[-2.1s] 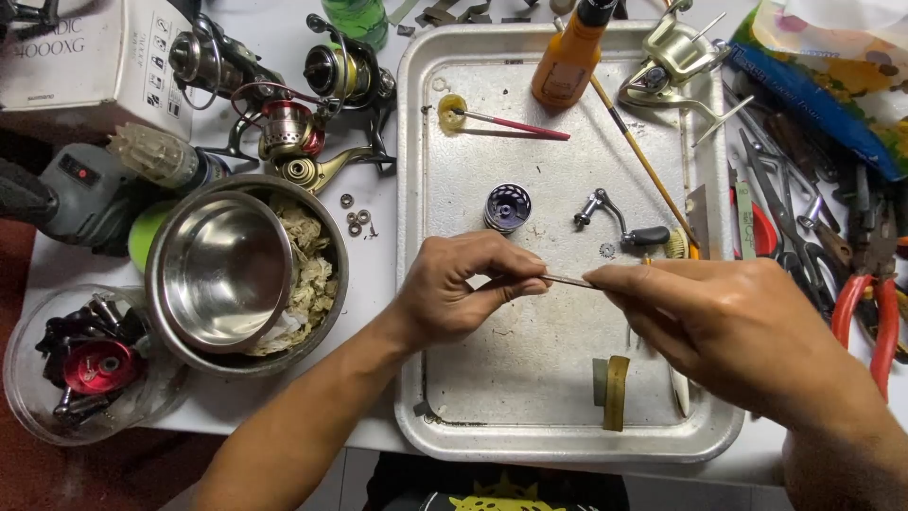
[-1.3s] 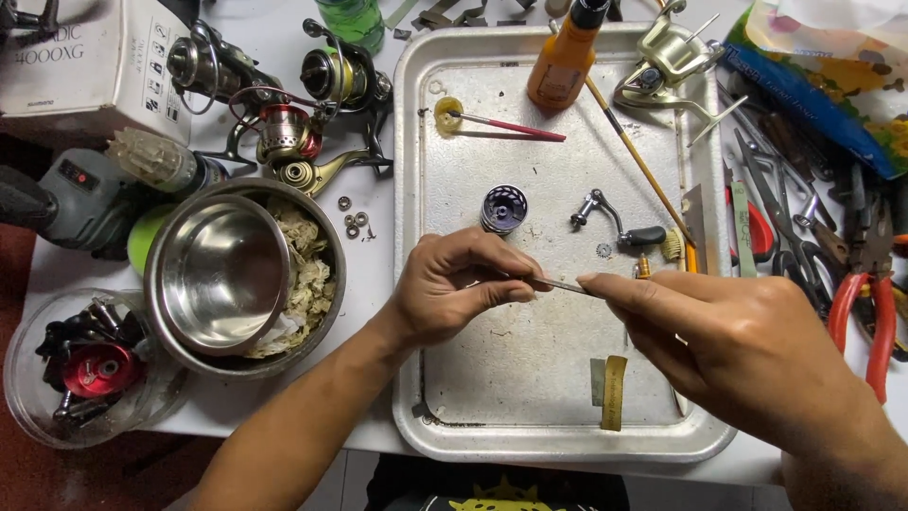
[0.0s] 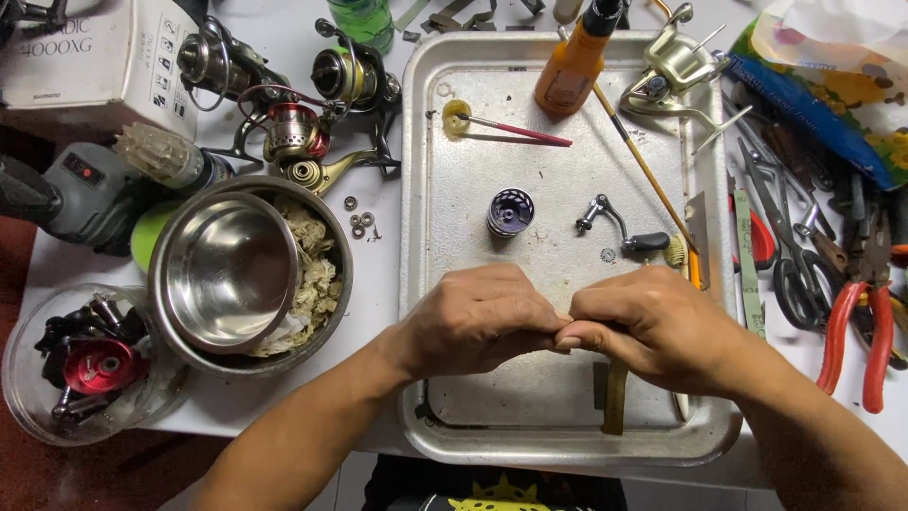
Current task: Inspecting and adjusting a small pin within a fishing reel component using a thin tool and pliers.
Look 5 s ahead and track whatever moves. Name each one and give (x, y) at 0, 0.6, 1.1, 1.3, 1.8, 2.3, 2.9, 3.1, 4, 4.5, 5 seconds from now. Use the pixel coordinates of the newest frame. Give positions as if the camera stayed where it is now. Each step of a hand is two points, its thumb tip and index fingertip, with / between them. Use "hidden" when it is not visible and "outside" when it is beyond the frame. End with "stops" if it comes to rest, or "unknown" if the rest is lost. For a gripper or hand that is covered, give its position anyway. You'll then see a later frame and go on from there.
left hand: (562, 343)/(562, 326) (562, 316)/(563, 319) (554, 306)/(561, 314) (555, 311)/(558, 321) (558, 310)/(561, 320) (554, 305)/(554, 312) (557, 301)/(557, 307) (555, 299)/(559, 306) (555, 301)/(559, 310) (546, 288)/(546, 267) (536, 292)/(545, 269)
right hand: (559, 339)/(607, 341) (563, 315)/(591, 327) (565, 304)/(578, 322) (558, 306)/(589, 321) (557, 309)/(590, 324) (555, 301)/(595, 314) (557, 297)/(594, 310) (556, 298)/(589, 313) (560, 299)/(590, 319) (569, 283)/(564, 286) (585, 297)/(565, 263)

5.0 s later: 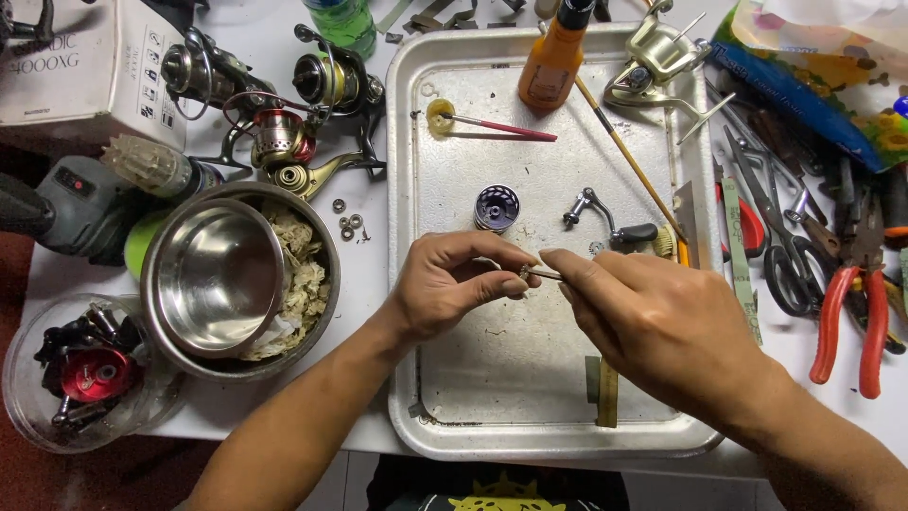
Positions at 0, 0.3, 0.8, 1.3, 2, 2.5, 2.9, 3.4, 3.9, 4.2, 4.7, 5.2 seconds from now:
thin needle file with black and yellow handle: (548, 274) (550, 279) (545, 273) (544, 272) (599, 246) (556, 286) (549, 287) (561, 272) (551, 289) (553, 292) (567, 281) (653, 262)
small metal reel part: (525, 271) (530, 275) (534, 271) (532, 273) (519, 268) (537, 286) (536, 287) (529, 274) (527, 280) (538, 290) (531, 278) (526, 272)
left hand: (520, 287)/(529, 264) (527, 290)/(535, 270) (534, 284)/(535, 267) (539, 288)/(541, 271) (521, 286)/(516, 268) (535, 304)/(538, 280) (539, 304)/(535, 286) (531, 292)/(529, 277) (527, 298)/(534, 259) (538, 309)/(543, 284) (531, 295)/(530, 274) (524, 292)/(520, 268)
right hand: (569, 290)/(549, 257) (538, 298)/(561, 263) (545, 291)/(551, 267) (556, 285)/(553, 266) (622, 262)/(610, 246) (575, 298)/(567, 283) (568, 299)/(561, 284) (581, 288)/(568, 271) (581, 318)/(554, 284) (582, 315)/(553, 285) (604, 303)/(561, 269) (688, 274)/(675, 256)

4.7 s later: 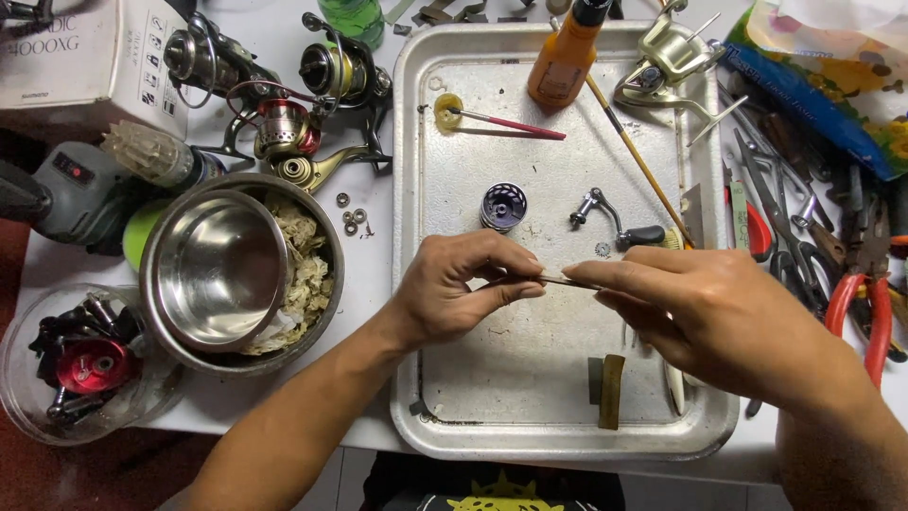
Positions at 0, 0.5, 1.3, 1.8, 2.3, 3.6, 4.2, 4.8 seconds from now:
thin needle file with black and yellow handle: (575, 282) (665, 266) (682, 305) (681, 304) (685, 313) (699, 311) (720, 323) (688, 337)
small metal reel part: (539, 278) (533, 273) (519, 285) (523, 285) (523, 290) (515, 289) (520, 288) (525, 291)
left hand: (538, 296)/(538, 275) (531, 292)/(528, 269) (519, 304)/(514, 276) (522, 311)/(513, 278) (521, 313)/(518, 285) (514, 311)/(509, 281) (517, 312)/(513, 285) (523, 317)/(513, 286)
right hand: (611, 305)/(570, 271) (702, 279)/(688, 260) (731, 324)/(721, 297) (731, 322)/(721, 295) (732, 331)/(716, 303) (757, 322)/(737, 298) (795, 344)/(769, 318) (728, 366)/(708, 336)

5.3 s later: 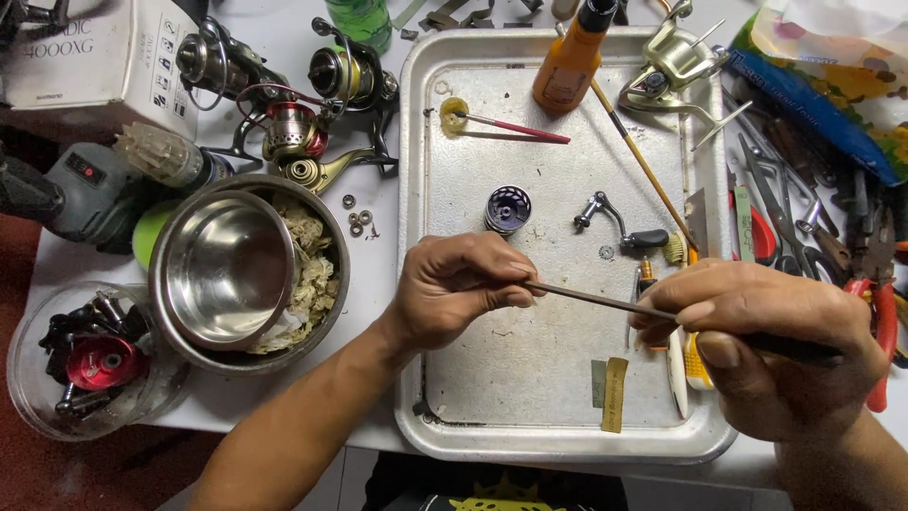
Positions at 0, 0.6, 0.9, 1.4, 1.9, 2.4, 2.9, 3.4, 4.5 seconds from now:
thin needle file with black and yellow handle: (678, 318) (713, 256) (689, 254) (679, 268) (677, 296) (767, 288) (697, 313) (672, 282) (748, 309)
small metal reel part: (524, 284) (514, 267) (514, 265) (513, 270) (516, 271) (513, 269) (512, 282) (513, 270) (520, 283)
left hand: (525, 311)/(519, 282) (513, 288)/(503, 262) (511, 290)/(501, 261) (512, 293)/(502, 264) (517, 293)/(508, 266) (510, 282)/(502, 258) (512, 307)/(507, 276) (513, 290)/(506, 268) (511, 295)/(514, 276)
right hand: (712, 339)/(701, 311) (779, 265)/(755, 245) (768, 263)/(741, 236) (745, 275)/(727, 254) (715, 307)/(706, 291) (850, 264)/(781, 288) (748, 339)/(727, 306) (708, 284)/(701, 280) (826, 325)/(786, 317)

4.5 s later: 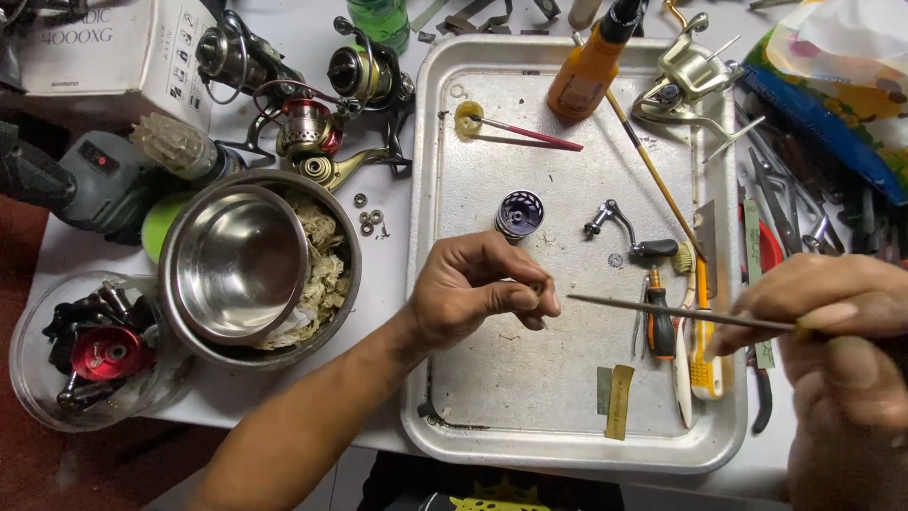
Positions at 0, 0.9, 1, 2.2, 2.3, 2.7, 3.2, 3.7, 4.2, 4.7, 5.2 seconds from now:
thin needle file with black and yellow handle: (766, 325) (691, 299) (703, 301) (638, 207) (627, 222) (603, 224) (605, 235) (610, 334) (593, 316) (589, 317) (656, 343)
small metal reel part: (538, 290) (537, 278) (547, 286) (539, 241) (553, 254) (564, 271) (554, 268) (541, 241) (529, 230) (522, 229) (536, 263)
left hand: (529, 301)/(532, 283) (534, 293)/(528, 274) (542, 303)/(538, 284) (534, 249)/(532, 242) (544, 259)/(542, 248) (556, 281)/(556, 273) (552, 278)/(549, 291) (534, 256)/(537, 254) (523, 242)/(526, 239) (514, 240)/(515, 248) (523, 269)/(543, 249)
right hand: (846, 344)/(804, 335) (739, 306)/(739, 293) (762, 305)/(762, 296) (660, 253)/(630, 232) (613, 267)/(594, 244) (575, 270)/(581, 275) (608, 278)/(587, 253) (628, 365)/(598, 355) (607, 351)/(574, 338) (609, 363)/(572, 338) (698, 368)/(647, 379)

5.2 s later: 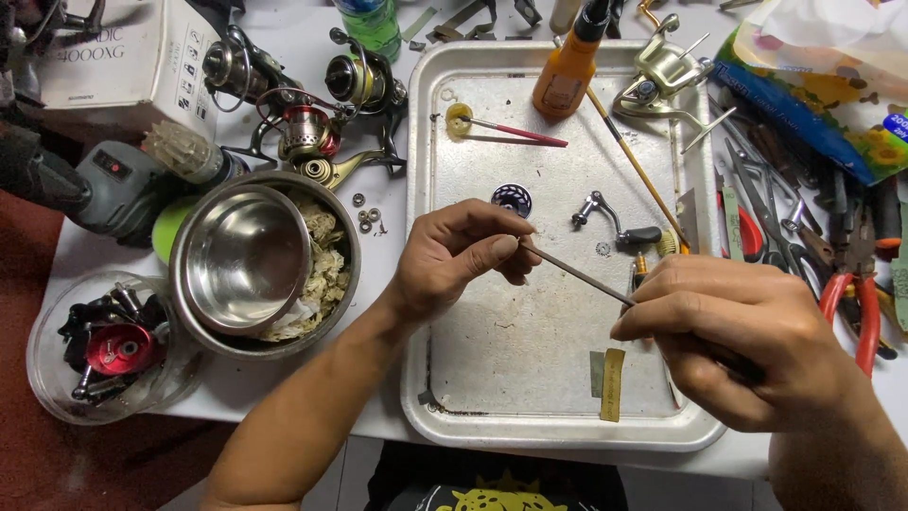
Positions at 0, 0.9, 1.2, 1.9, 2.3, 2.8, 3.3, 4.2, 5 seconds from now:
thin needle file with black and yellow handle: (629, 302) (634, 297) (695, 307) (645, 309) (640, 303) (654, 305) (642, 303) (646, 301) (651, 305)
small metal reel part: (521, 241) (521, 262) (510, 258) (519, 270) (522, 272) (517, 257) (519, 263) stops
left hand: (509, 248)/(527, 229) (517, 275)/(523, 256) (502, 264)/(511, 245) (515, 281)/(519, 267) (517, 284)/(521, 270) (506, 270)/(514, 251) (514, 274)/(517, 261) stops
right hand: (665, 320)/(622, 336) (672, 308)/(649, 338) (751, 345)/(698, 357) (674, 319)/(658, 358) (678, 319)/(656, 346) (687, 326)/(672, 358) (665, 316)/(662, 353) (681, 317)/(664, 354) (680, 326)/(671, 359)

